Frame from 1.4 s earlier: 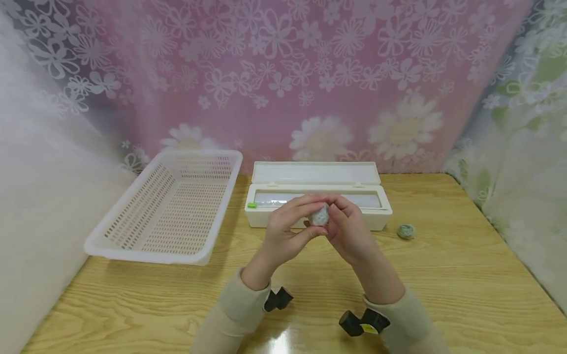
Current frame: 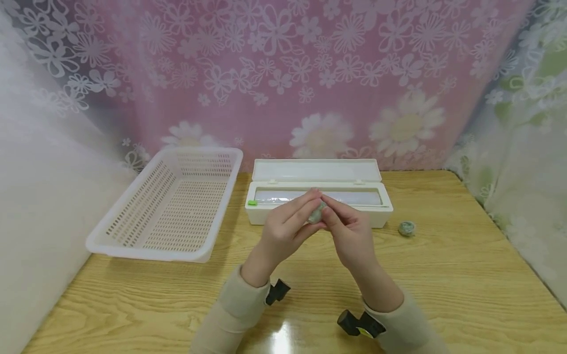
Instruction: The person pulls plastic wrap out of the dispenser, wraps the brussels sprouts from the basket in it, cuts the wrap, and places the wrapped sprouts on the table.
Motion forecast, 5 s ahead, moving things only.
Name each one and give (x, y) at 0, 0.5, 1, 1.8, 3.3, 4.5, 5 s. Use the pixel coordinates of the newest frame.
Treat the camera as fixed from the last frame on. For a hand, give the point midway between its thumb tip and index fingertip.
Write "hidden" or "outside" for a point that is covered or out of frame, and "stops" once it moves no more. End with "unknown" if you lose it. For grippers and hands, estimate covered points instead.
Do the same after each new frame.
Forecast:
plastic-wrapped brussels sprout: (316, 211) (310, 209) (314, 211) (318, 209) (316, 211) (316, 210) (345, 215)
left hand: (330, 212) (319, 207) (327, 210) (325, 210) (332, 215) (328, 211) (311, 222)
right hand: (328, 204) (321, 203) (325, 206) (326, 207) (326, 200) (326, 206) (352, 213)

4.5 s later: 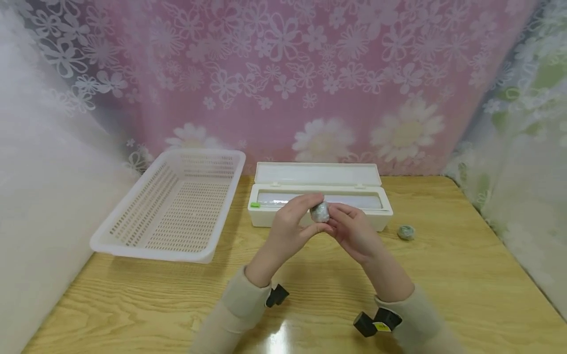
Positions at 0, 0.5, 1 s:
plastic-wrapped brussels sprout: (320, 212) (348, 218) (384, 224)
left hand: (332, 214) (314, 224) (291, 227)
right hand: (330, 208) (355, 215) (390, 222)

